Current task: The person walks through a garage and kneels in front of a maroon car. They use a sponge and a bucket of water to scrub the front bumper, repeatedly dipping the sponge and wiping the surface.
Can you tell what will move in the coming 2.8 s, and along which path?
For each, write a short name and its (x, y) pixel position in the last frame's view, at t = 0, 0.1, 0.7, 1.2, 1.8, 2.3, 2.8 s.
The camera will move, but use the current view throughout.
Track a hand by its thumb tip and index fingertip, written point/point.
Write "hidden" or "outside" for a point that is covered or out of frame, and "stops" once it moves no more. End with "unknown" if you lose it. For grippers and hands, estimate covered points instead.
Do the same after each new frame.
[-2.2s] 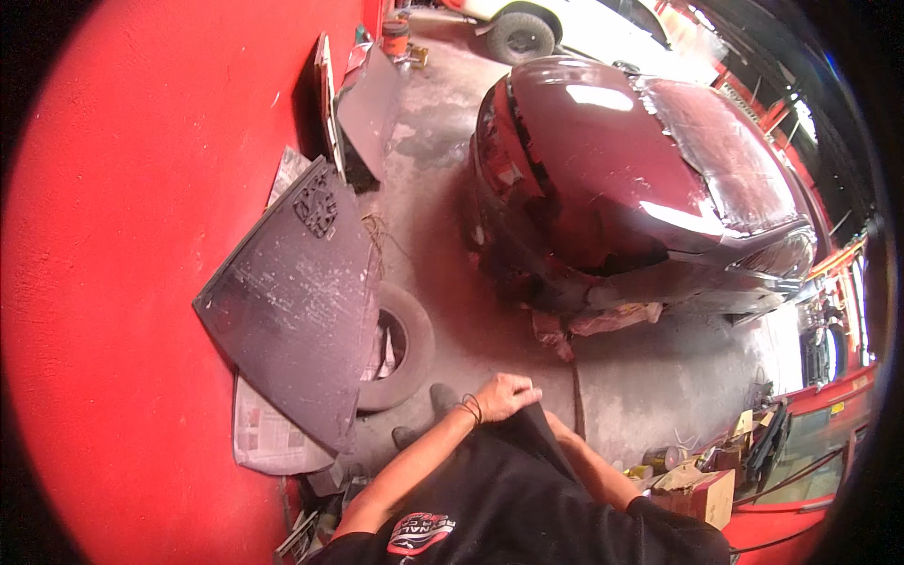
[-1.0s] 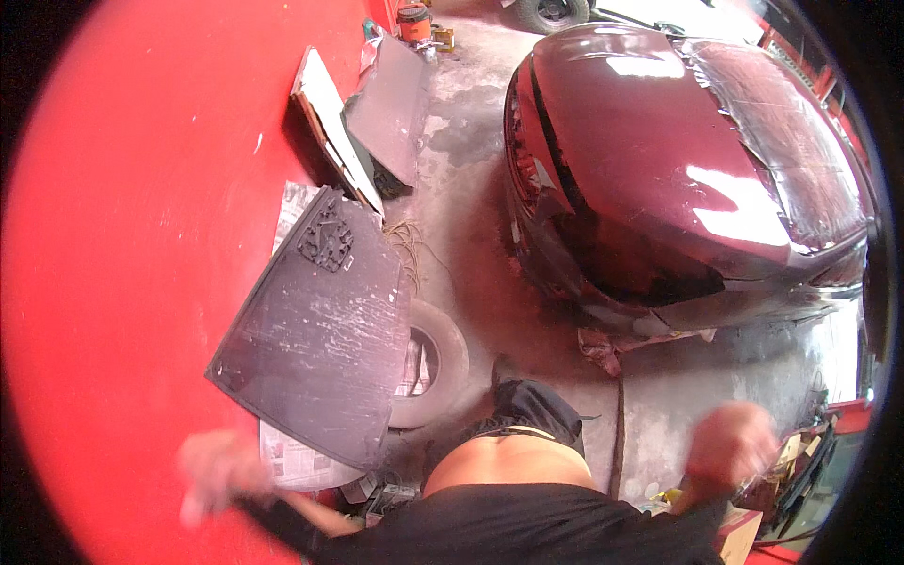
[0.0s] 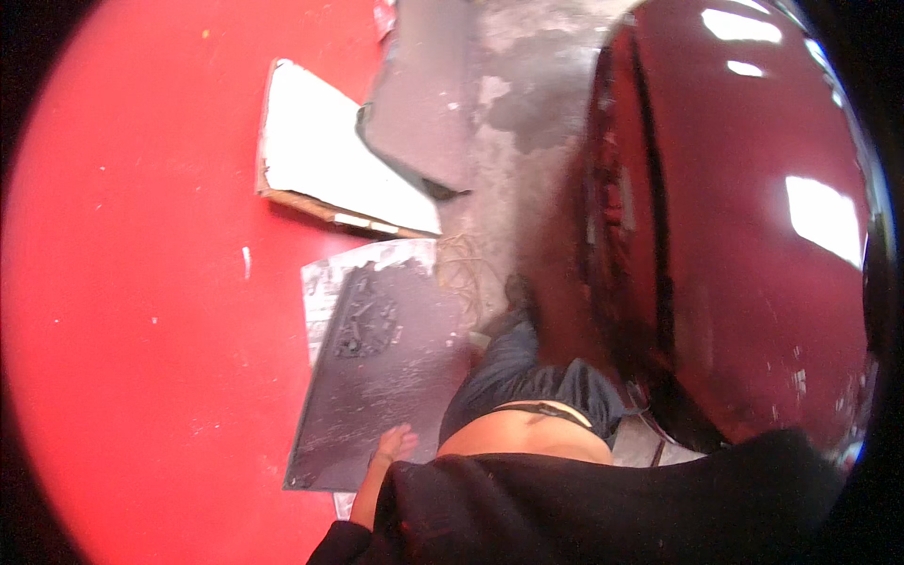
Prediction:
left hand: (405, 429)/(409, 431) (404, 393)/(406, 398) (374, 249)/(381, 259) (354, 159)/(359, 169) outside outside outside
right hand: (517, 555)/(511, 535) (509, 491)/(503, 476) outside outside (516, 30)/(517, 42) outside outside

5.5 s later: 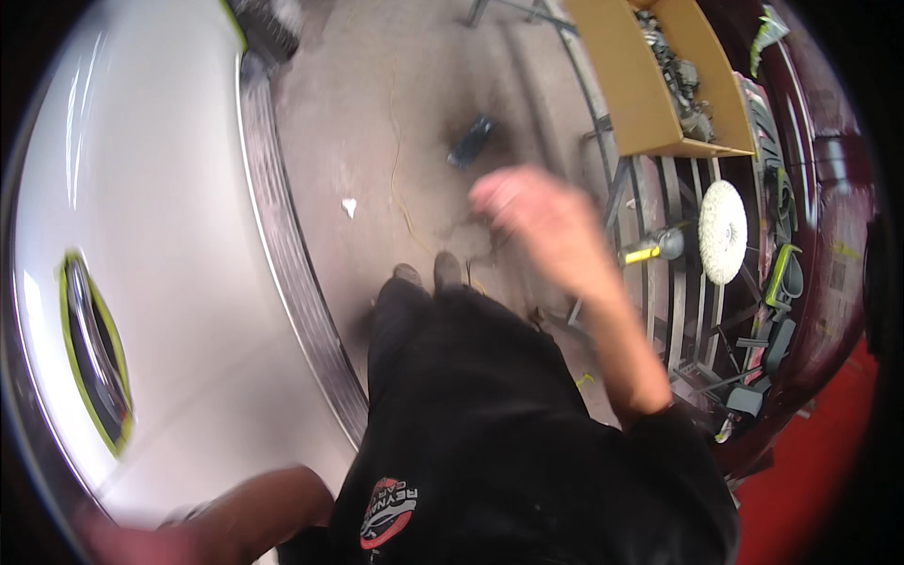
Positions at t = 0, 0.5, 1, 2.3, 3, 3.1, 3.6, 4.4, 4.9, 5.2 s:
left hand: (96, 452)/(71, 387) (372, 122)/(380, 145) (454, 94)/(453, 102) (476, 52)/(478, 59) (464, 49)/(469, 63) (461, 51)/(472, 65) (487, 106)/(509, 118) (473, 69)/(498, 76) outside outside
right hand: (515, 215)/(499, 202) (435, 143)/(433, 152) (506, 106)/(504, 119) (504, 107)/(505, 109) (456, 69)/(476, 72) (441, 74)/(463, 79) (474, 138)/(490, 152) (487, 91)/(502, 94) outside/(482, 5) outside

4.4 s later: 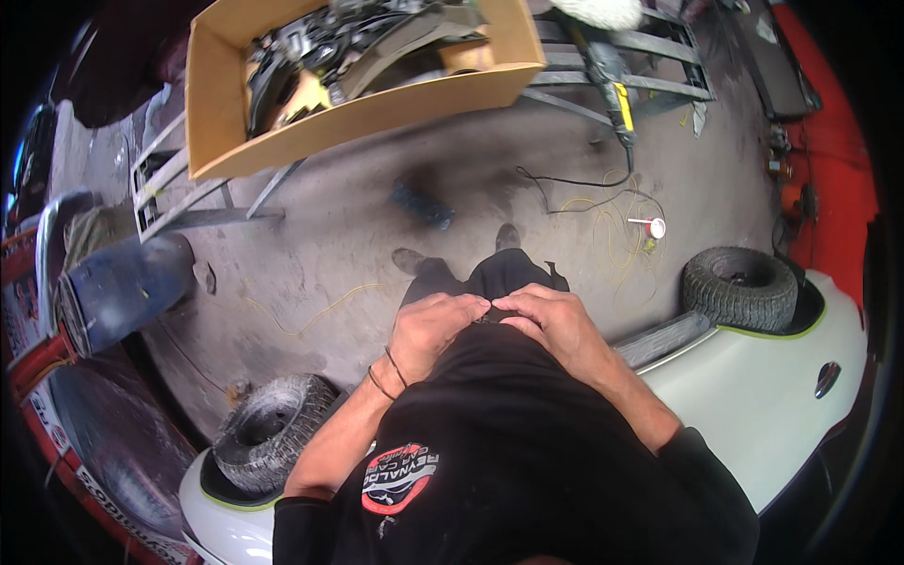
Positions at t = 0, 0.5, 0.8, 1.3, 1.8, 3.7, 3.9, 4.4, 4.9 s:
left hand: (473, 329)/(484, 309) (350, 349)/(337, 328) (335, 351)/(325, 334) (348, 335)/(345, 305) (268, 343)/(270, 323) unknown
right hand: (508, 325)/(501, 302) (377, 344)/(375, 320) (358, 349)/(352, 326) (360, 321)/(348, 299) (298, 262)/(310, 250) unknown

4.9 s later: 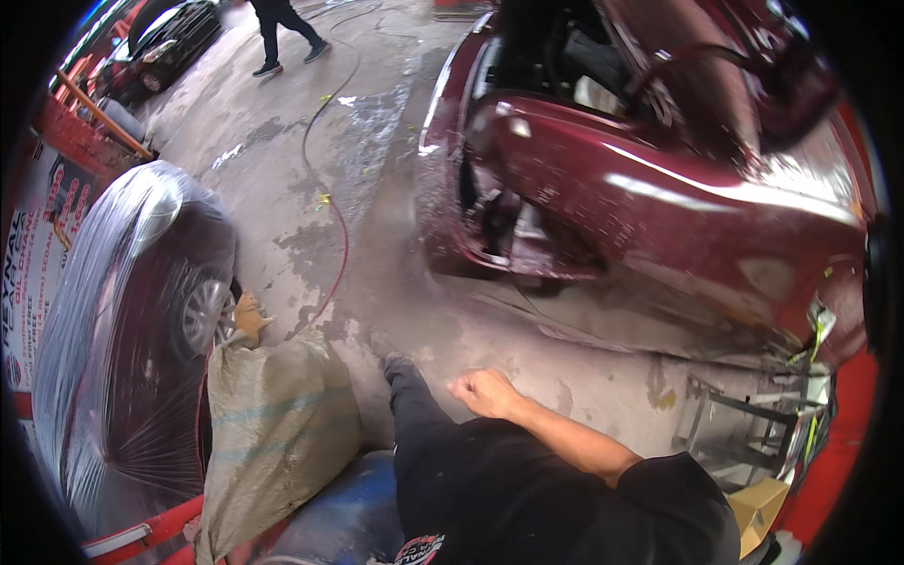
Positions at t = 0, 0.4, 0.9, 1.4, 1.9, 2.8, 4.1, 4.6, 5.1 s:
round blue-gray water basin: hidden hidden (449, 151) (449, 151) (449, 151) (449, 151) (455, 154) (450, 149) (414, 132)
left hand: (410, 502)/(412, 499) (290, 387)/(297, 382) (262, 219)/(268, 212) (257, 149)/(259, 149) (264, 105)/(267, 107) (291, 65)/(289, 74) (417, 115)/(421, 118) (416, 123)/(422, 127) (421, 123)/(423, 126)
right hand: (453, 388)/(461, 389) (406, 298)/(415, 297) (363, 214)/(373, 216) (330, 104)/(335, 109) (303, 98)/(307, 102) (285, 104)/(287, 112) (447, 159)/(455, 162) (430, 155)/(435, 159) (396, 143)/(408, 144)

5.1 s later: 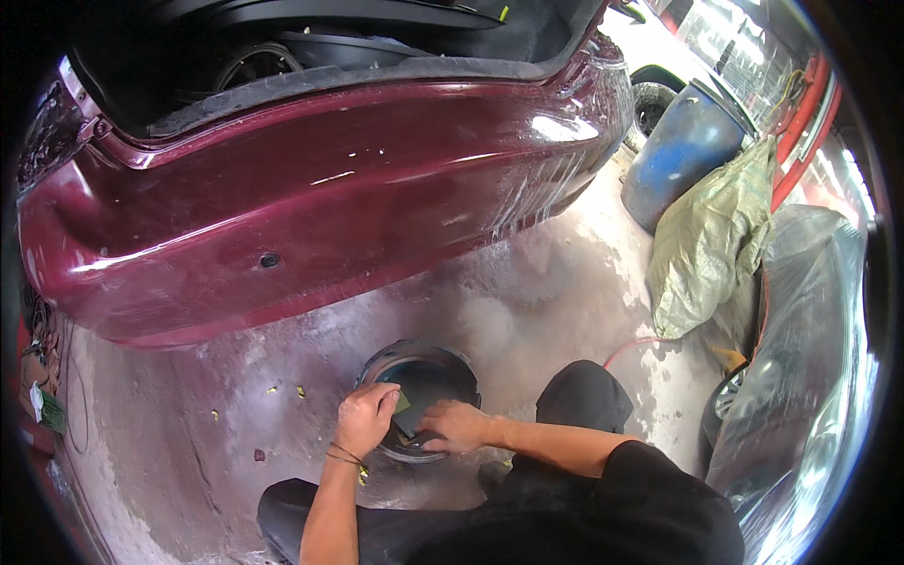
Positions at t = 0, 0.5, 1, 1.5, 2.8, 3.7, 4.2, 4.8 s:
yellow sponge wrapped in gray sandpaper: hidden (415, 395) (503, 119) (505, 113) (538, 133) (549, 117) (555, 104) hidden
left hand: (393, 393)/(394, 387) (354, 382)/(353, 368) (159, 132)/(160, 110) (173, 156)/(157, 128) (145, 167)/(130, 140) (148, 169)/(138, 146) (143, 177)/(133, 154) (145, 177)/(135, 153)
right hand: (435, 446)/(420, 427) (428, 399)/(412, 386) (526, 145)/(514, 134) (516, 144)/(490, 119) (501, 137)/(489, 121) (541, 125)/(523, 113) (543, 113)/(524, 103) (490, 129)/(477, 112)

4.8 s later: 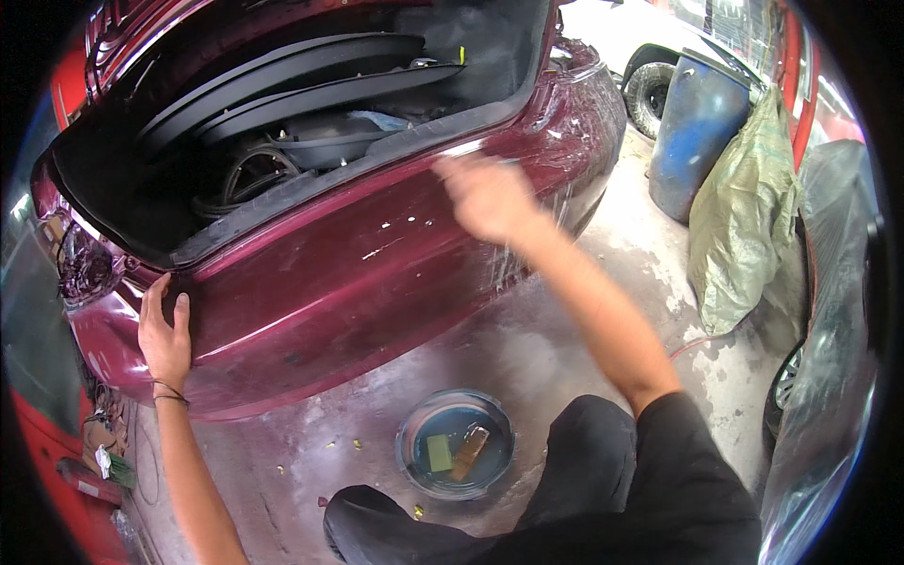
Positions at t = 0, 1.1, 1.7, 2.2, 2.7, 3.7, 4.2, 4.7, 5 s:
yellow sponge wrapped in gray sandpaper: hidden (447, 238) (478, 202) (422, 207) (399, 211) (355, 221) (365, 247) (414, 223) (448, 198)
right hand: (463, 190)/(450, 175) (437, 263)/(412, 238) (459, 239)/(440, 217) (387, 251)/(363, 235) (496, 170)/(475, 158) (326, 262)/(311, 251) (370, 286)/(342, 274) (434, 243)/(411, 218) (465, 219)/(453, 196)

